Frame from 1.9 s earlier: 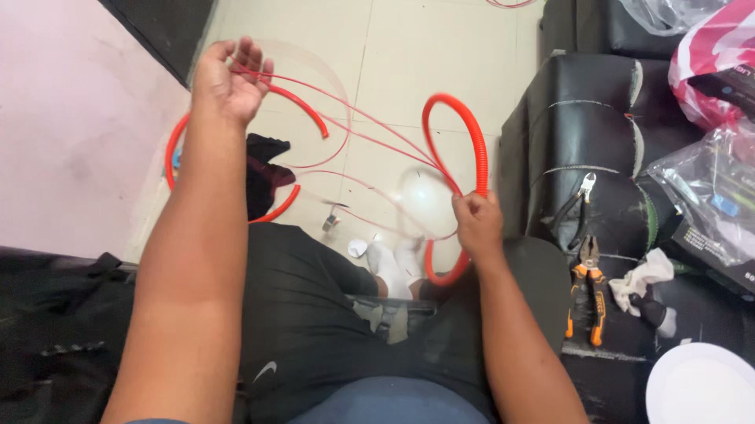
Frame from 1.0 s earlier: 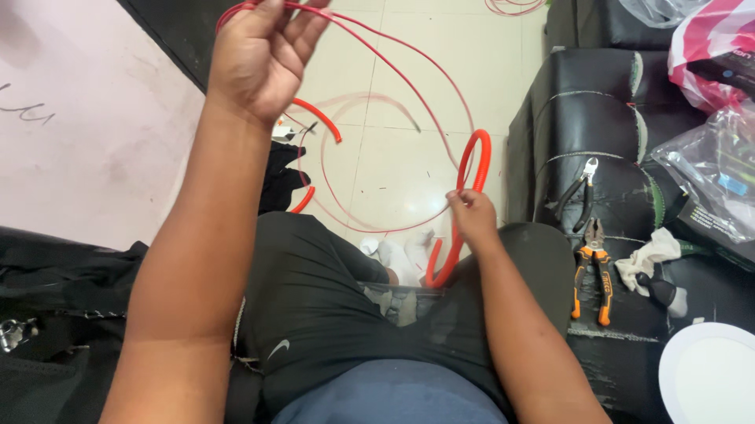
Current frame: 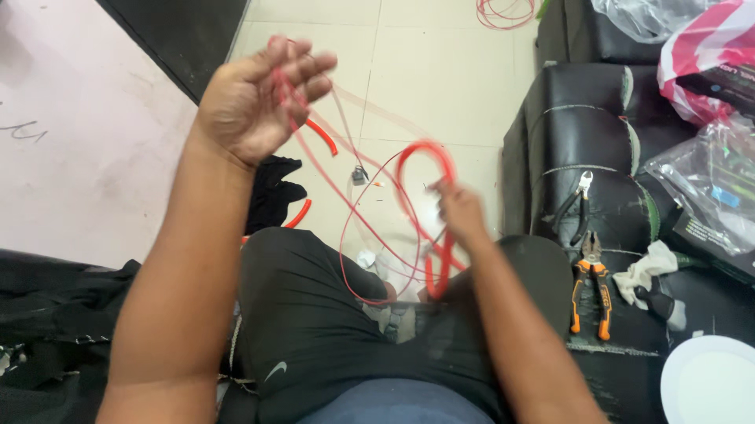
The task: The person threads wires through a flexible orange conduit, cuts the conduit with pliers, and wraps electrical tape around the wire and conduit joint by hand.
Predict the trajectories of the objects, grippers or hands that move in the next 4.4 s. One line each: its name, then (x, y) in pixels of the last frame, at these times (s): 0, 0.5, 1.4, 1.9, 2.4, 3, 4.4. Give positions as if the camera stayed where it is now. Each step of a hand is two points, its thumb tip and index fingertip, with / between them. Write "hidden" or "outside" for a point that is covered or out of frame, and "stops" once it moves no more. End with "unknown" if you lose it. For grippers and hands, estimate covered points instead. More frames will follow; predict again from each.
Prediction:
orange corrugated conduit: (446, 171) (521, 58) (528, 1) (552, 40) (472, 67) (496, 61) (343, 196)
pair of red wires: (330, 171) (360, 92) (323, 35) (395, 106) (350, 88) (378, 79) (365, 197)
small white LED driver: (359, 177) (371, 173) (376, 187) (358, 177) (411, 231) (423, 207) (423, 207)
left hand: (275, 44)/(300, 52) (272, 159)/(269, 137) (291, 155)/(266, 123) (261, 66)/(280, 55) (381, 232)/(389, 213) (409, 225)/(408, 223) (358, 189)/(375, 196)
right hand: (442, 182)/(428, 191) (499, 71)/(485, 85) (520, 22)/(497, 30) (550, 57)/(521, 63) (466, 94)/(445, 98) (492, 99)/(480, 110) (385, 240)/(387, 239)

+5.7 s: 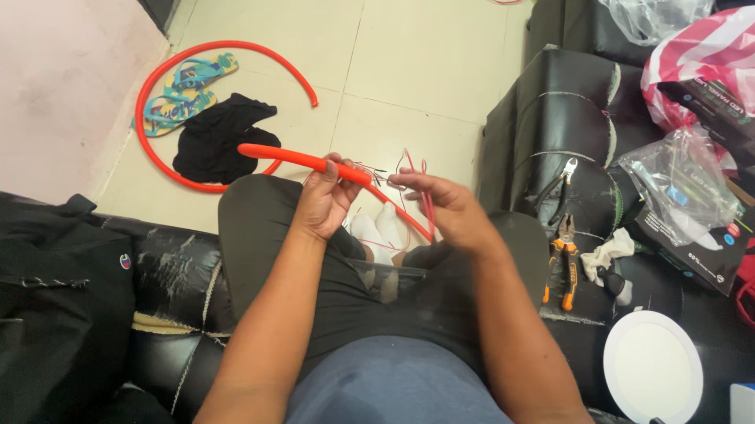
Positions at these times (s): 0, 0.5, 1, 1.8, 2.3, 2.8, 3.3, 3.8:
orange corrugated conduit: (283, 155) (259, 129) (240, 140) (246, 141) (259, 127) (270, 156) (245, 153) (199, 95)
pair of red wires: (419, 188) (375, 182) (376, 167) (375, 181) (386, 201) (386, 180) (387, 182) (394, 131)
left hand: (329, 162)/(338, 162) (311, 161)/(319, 155) (307, 164)/(310, 156) (331, 167)/(330, 160) (356, 174)/(348, 165) (356, 176)/(347, 164) (360, 162)/(347, 154) (329, 106)/(313, 97)
right hand: (413, 201)/(399, 180) (384, 177)/(398, 181) (390, 161)/(401, 163) (382, 190)/(384, 147) (383, 211)/(406, 151) (390, 185)/(388, 169) (389, 180)/(390, 174) (419, 144)/(411, 134)

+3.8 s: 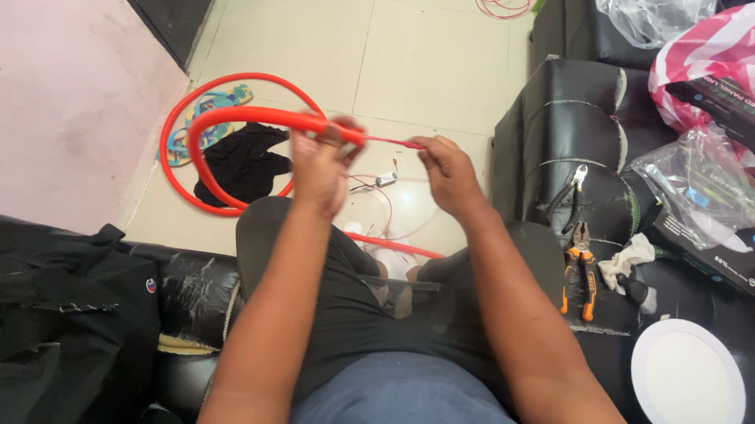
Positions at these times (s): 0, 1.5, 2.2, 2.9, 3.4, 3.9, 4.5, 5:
orange corrugated conduit: (212, 119) (243, 126) (213, 133) (228, 131) (219, 123) (232, 146) (242, 135) (228, 134)
pair of red wires: (395, 141) (388, 190) (393, 166) (388, 188) (385, 183) (402, 192) (400, 189) (394, 178)
small white LED driver: (386, 179) (427, 194) hidden hidden hidden hidden hidden hidden
left hand: (332, 122)/(317, 114) (336, 149)/(342, 145) (317, 131)/(323, 127) (345, 136)/(348, 130) (333, 138)/(336, 131) (364, 157)/(368, 150) (362, 157)/(368, 152) (337, 148)/(345, 140)
right hand: (420, 152)/(412, 143) (406, 217)/(398, 211) (427, 188)/(406, 196) (396, 210)/(385, 219) (399, 211)/(391, 211) (399, 209)/(400, 189) (404, 200)/(411, 161) (420, 193)/(414, 189)

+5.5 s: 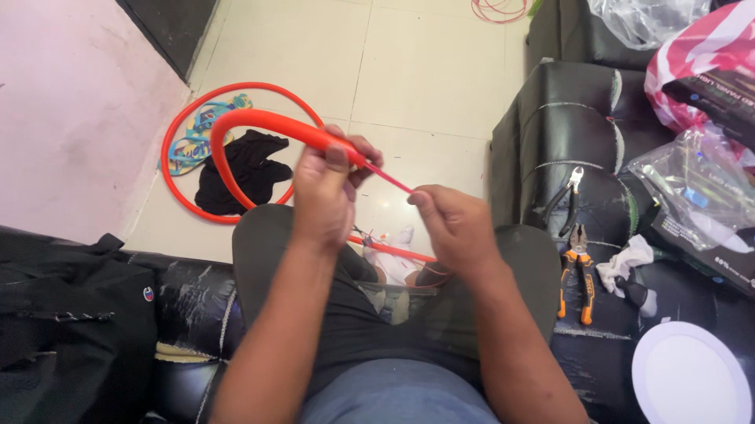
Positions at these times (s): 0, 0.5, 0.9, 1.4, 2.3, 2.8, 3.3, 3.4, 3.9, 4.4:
orange corrugated conduit: (224, 124) (222, 86) (256, 124) (222, 127) (234, 160) (215, 164) (204, 141) (214, 141) (217, 148) (224, 154)
pair of red wires: (392, 180) (397, 127) (399, 160) (396, 170) (396, 180) (396, 177) (380, 174) (390, 172) (393, 179) (403, 182)
small white LED driver: hidden hidden hidden hidden hidden (372, 242) (368, 239) (374, 239) (404, 241) (416, 258)
left hand: (333, 144)/(339, 133) (343, 96)/(349, 89) (373, 142)/(378, 139) (344, 137)/(347, 134) (371, 154)/(375, 151) (346, 145)/(351, 143) (309, 130)/(317, 127) (318, 133)/(326, 129) (341, 142)/(344, 136) (362, 155)/(362, 151)
right hand: (418, 196)/(413, 197) (417, 133)/(410, 132) (399, 155)/(408, 144) (418, 178)/(403, 203) (402, 185)/(395, 197) (415, 197)/(403, 203) (414, 206)/(406, 209) (419, 195)/(411, 203) (411, 201)/(404, 204) (414, 197)/(403, 200)

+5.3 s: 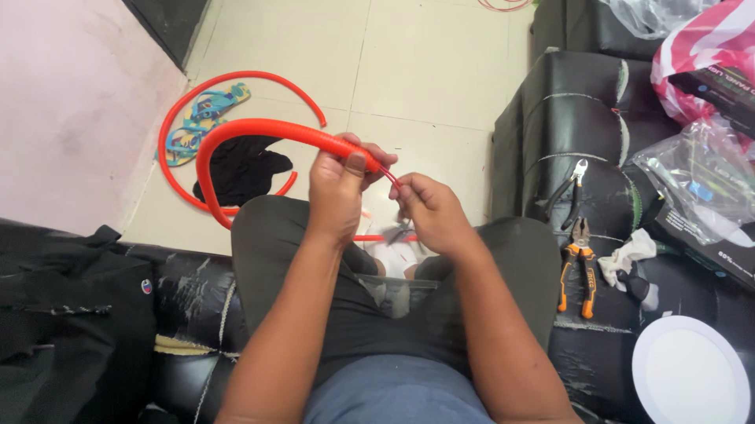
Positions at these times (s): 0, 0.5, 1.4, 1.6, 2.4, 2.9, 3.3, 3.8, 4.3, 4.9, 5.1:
orange corrugated conduit: (210, 144) (233, 116) (279, 63) (263, 61) (48, 136) outside outside (231, 94) (322, 136) (334, 123) (331, 117)
pair of red wires: (393, 179) (389, 167) (375, 157) (357, 178) (190, 221) (101, 274) (126, 219) (346, 163) (379, 168) (377, 185) (373, 172)
small white LED driver: (395, 233) (375, 200) (389, 173) (385, 159) (264, 258) (219, 315) (226, 291) (346, 233) (378, 249) (385, 251) (390, 248)
left hand: (359, 149)/(357, 143) (355, 122)/(355, 119) (357, 122)/(358, 120) (342, 114)/(345, 110) (196, 193)/(185, 184) (95, 263)/(112, 256) (116, 211)/(154, 206) (340, 153)/(342, 159) (345, 168)/(366, 171) (366, 199)/(372, 181) (363, 183)/(370, 165)
right hand: (400, 187)/(392, 197) (397, 187)/(387, 192) (474, 229)/(473, 232) (472, 196)/(474, 204) (205, 193)/(186, 158) (153, 250)/(150, 238) (238, 205)/(241, 202) (413, 184)/(410, 185) (426, 202)/(423, 201) (400, 208)/(392, 208) (397, 213)/(396, 208)

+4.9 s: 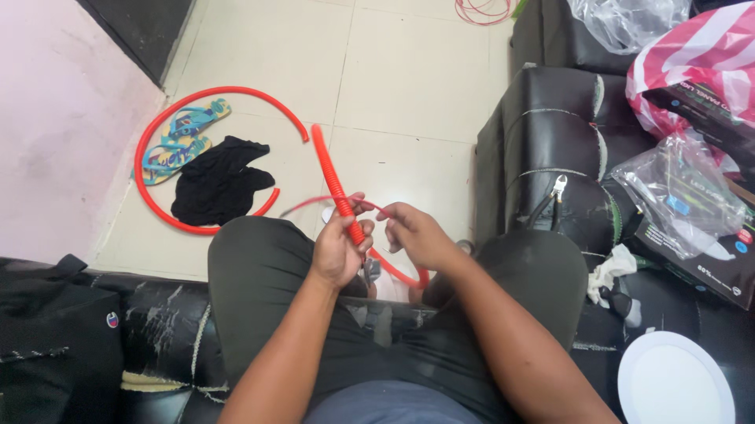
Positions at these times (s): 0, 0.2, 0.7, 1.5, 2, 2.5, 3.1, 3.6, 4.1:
orange corrugated conduit: (320, 141) (317, 135) (267, 169) (288, 157) (280, 157) (282, 164) (291, 192) (351, 174) (318, 209)
pair of red wires: (363, 203) (360, 189) (361, 182) (368, 181) (411, 152) (458, 249) (435, 146) (369, 147) (364, 161)
small white LED driver: (373, 269) (378, 266) (390, 259) (403, 237) (364, 194) (392, 208) (409, 197) stops
left hand: (353, 216)/(359, 198) (349, 201)/(356, 182) (334, 177)/(331, 170) (360, 183)/(359, 175) (346, 179)/(342, 168) (374, 170)/(363, 161) (392, 178)/(379, 173) (390, 194)/(364, 169) (408, 213)/(408, 202)
right hand: (387, 225)/(379, 225) (384, 230)/(383, 225) (380, 234)/(390, 223) (395, 215)/(394, 210) (446, 176)/(444, 176) (418, 190)/(415, 189) (423, 186)/(415, 193) (420, 196)/(416, 194) (418, 204)/(416, 197)

